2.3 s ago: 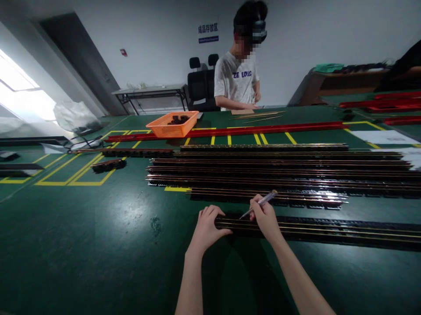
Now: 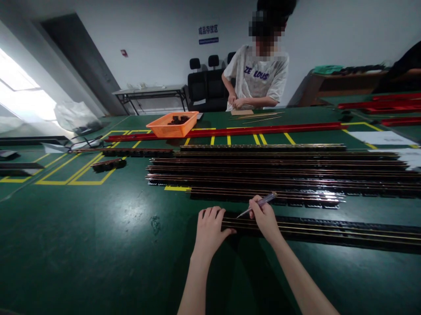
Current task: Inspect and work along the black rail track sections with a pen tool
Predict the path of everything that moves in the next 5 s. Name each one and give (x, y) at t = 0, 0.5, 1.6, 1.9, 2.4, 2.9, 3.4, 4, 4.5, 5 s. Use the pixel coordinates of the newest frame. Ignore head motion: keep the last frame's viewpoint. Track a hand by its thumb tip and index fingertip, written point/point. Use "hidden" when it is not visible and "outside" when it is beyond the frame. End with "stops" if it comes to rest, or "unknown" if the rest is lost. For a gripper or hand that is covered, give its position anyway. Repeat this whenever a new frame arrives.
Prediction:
grey pen tool: (259, 204) (264, 204) (262, 204) (258, 204) (254, 203) (255, 206) (258, 207) (262, 205) (267, 205) (270, 204)
left hand: (233, 229)/(226, 212) (233, 230)/(226, 212) (244, 229)/(233, 213) (239, 228)/(230, 214) stops
right hand: (248, 198)/(252, 209) (254, 199)/(256, 207) (253, 200)/(255, 208) (248, 200)/(250, 209) (244, 199)/(246, 209) (241, 205)/(245, 211) (244, 205)/(247, 213) (250, 202)/(253, 212) (258, 203)/(259, 210) (260, 203)/(261, 209)

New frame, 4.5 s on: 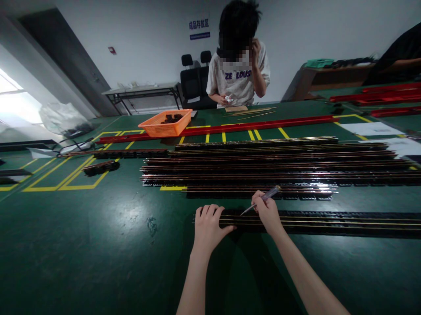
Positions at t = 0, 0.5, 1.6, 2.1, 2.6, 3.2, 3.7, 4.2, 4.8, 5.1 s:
grey pen tool: (262, 199) (265, 198) (262, 198) (254, 199) (253, 199) (249, 200) (250, 200) (253, 202) (259, 200) (265, 199)
bundle of black rail track sections: (309, 223) (309, 223) (309, 222) (303, 222) stops
right hand: (253, 198)/(255, 205) (256, 198)/(257, 204) (253, 198)/(255, 205) (245, 198)/(247, 206) (244, 197)/(246, 205) (239, 199)/(241, 207) (237, 198)/(243, 207) (241, 200)/(244, 207) (248, 197)/(251, 207) (255, 196)/(257, 205)

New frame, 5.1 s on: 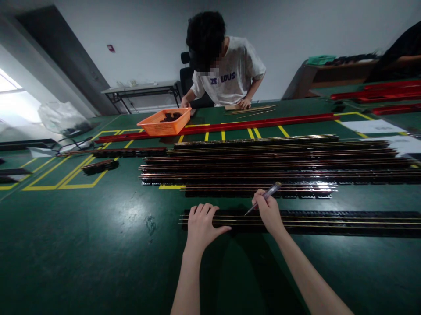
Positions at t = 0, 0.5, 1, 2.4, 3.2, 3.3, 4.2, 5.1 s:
grey pen tool: (264, 198) (264, 198) (256, 197) (250, 206) (261, 202) (260, 202) (262, 201) (249, 201)
bundle of black rail track sections: (299, 222) (300, 222) (296, 222) (286, 223) (288, 224) (288, 223) (287, 223) (277, 223)
right hand: (253, 195)/(256, 203) (252, 195)/(255, 204) (246, 195)/(248, 203) (238, 205)/(241, 212) (250, 196)/(253, 208) (249, 197)/(251, 209) (252, 196)/(254, 207) (240, 196)/(242, 208)

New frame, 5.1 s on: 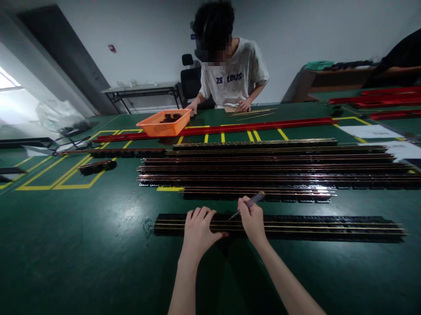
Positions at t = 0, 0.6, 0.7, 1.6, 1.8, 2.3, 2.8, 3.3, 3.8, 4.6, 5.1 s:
grey pen tool: (249, 205) (247, 204) (245, 203) (258, 203) (261, 203) (261, 202) (259, 203) (249, 202) (250, 202) (263, 203) (266, 202)
bundle of black rail track sections: (276, 227) (276, 227) (275, 227) (272, 227) (272, 227) (270, 226) (269, 226) (262, 227) stops
left hand: (225, 231)/(217, 213) (227, 231)/(217, 214) (226, 230)/(216, 214) (225, 230)/(216, 215) (225, 231)/(215, 215) (224, 232)/(216, 214) (230, 232)/(222, 215) (225, 232)/(215, 215) (234, 232)/(223, 216) stops
right hand: (239, 199)/(241, 212) (237, 198)/(240, 210) (235, 198)/(238, 210) (249, 201)/(251, 210) (252, 201)/(253, 209) (248, 199)/(252, 210) (248, 199)/(251, 210) (239, 199)/(243, 209) (239, 198)/(243, 209) (252, 198)/(255, 211) (255, 198)/(257, 209)

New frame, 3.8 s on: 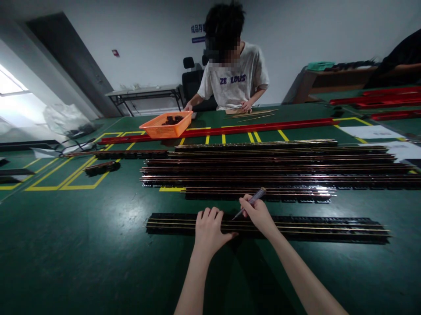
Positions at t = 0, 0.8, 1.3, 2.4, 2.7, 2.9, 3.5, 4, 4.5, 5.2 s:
grey pen tool: (251, 202) (263, 203) (266, 202) (256, 202) (250, 201) (249, 201) (254, 206) (266, 205) (269, 204) (261, 203)
bundle of black rail track sections: (264, 227) (264, 227) (264, 227) (254, 226) (249, 226) (248, 226) (249, 226) (250, 226) (250, 226) (244, 227)
left hand: (235, 231)/(224, 216) (237, 232)/(226, 215) (237, 231)/(225, 215) (226, 230)/(219, 216) (226, 231)/(219, 214) (233, 232)/(224, 215) (234, 231)/(224, 215) (235, 231)/(225, 215) (235, 232)/(225, 215) (228, 231)/(220, 215)
right hand: (239, 198)/(243, 209) (252, 198)/(256, 211) (256, 198)/(258, 209) (245, 198)/(248, 208) (241, 197)/(244, 207) (239, 198)/(242, 208) (243, 200)/(245, 212) (254, 200)/(256, 212) (257, 200)/(260, 211) (249, 200)/(252, 212)

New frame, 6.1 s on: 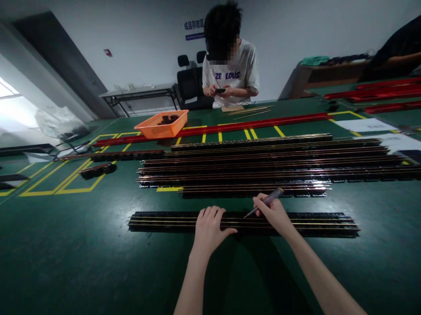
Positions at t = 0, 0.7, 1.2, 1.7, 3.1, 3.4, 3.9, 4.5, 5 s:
grey pen tool: (266, 202) (274, 201) (266, 200) (252, 200) (269, 200) (265, 199) (260, 200) stops
bundle of black rail track sections: (242, 223) (242, 223) (235, 222) (222, 223) (222, 224) (222, 224) (215, 224) stops
right hand: (251, 198)/(255, 208) (261, 196)/(264, 208) (255, 195)/(257, 207) (241, 195)/(244, 206) (255, 195)/(260, 207) (253, 193)/(258, 205) (247, 195)/(251, 207) stops

